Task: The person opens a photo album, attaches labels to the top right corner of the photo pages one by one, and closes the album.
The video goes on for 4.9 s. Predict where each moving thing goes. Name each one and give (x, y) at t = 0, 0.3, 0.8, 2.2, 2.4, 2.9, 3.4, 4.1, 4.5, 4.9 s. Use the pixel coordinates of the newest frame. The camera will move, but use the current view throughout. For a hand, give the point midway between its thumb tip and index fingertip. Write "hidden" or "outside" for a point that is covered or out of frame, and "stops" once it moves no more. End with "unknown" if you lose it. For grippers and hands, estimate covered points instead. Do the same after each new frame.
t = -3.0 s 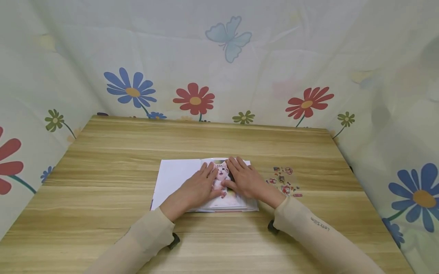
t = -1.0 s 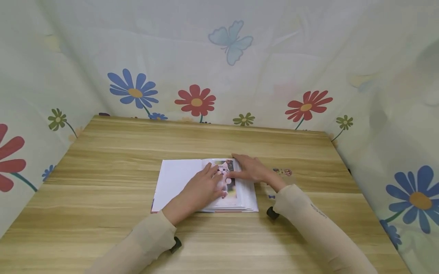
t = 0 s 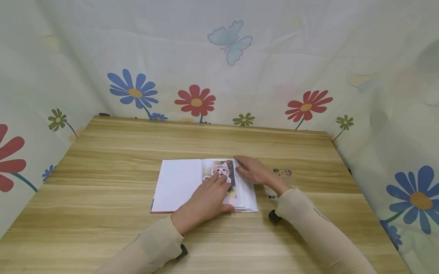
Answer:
left hand: (228, 195) (228, 194) (232, 193) (223, 182) (216, 178) (204, 172) (192, 168) (177, 173) (171, 177) (170, 182)

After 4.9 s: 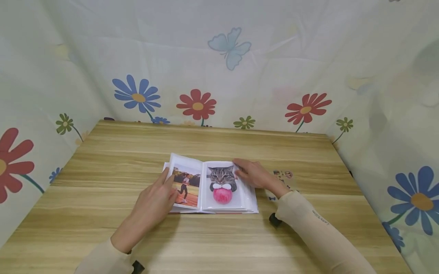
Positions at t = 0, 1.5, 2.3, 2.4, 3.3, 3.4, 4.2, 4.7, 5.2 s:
left hand: (171, 183) (175, 198) (175, 185) (176, 183) (205, 176) (210, 177) (236, 176) (252, 179) (263, 180)
right hand: (229, 164) (230, 165) (238, 160) (241, 159) (265, 165) (268, 166) (280, 170) stops

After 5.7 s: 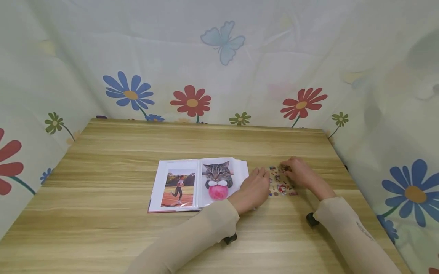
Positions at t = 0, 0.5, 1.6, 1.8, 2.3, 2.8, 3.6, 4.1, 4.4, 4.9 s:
small cartoon sticker: (283, 169) (283, 169) (284, 170) (285, 170) (286, 169) (286, 169) (285, 172) (283, 169) (278, 165) (266, 159)
left hand: (263, 180) (260, 177) (260, 177) (260, 178) (259, 180) (259, 181) (259, 176) (257, 178) (248, 173) (227, 170)
right hand: (277, 168) (277, 167) (278, 170) (279, 170) (282, 169) (283, 169) (280, 172) (279, 168) (274, 164) (261, 156)

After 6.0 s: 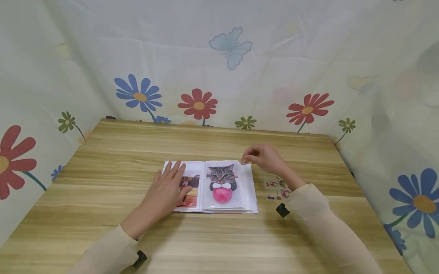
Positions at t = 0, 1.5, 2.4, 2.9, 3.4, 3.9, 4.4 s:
small cartoon sticker: (244, 161) (199, 163) (196, 168) (197, 168) hidden hidden hidden
left hand: (184, 175) (168, 180) (171, 183) (173, 186) (171, 185) (174, 187) (174, 188)
right hand: (239, 158) (195, 160) (192, 165) (191, 162) (189, 171) (188, 176) (190, 176)

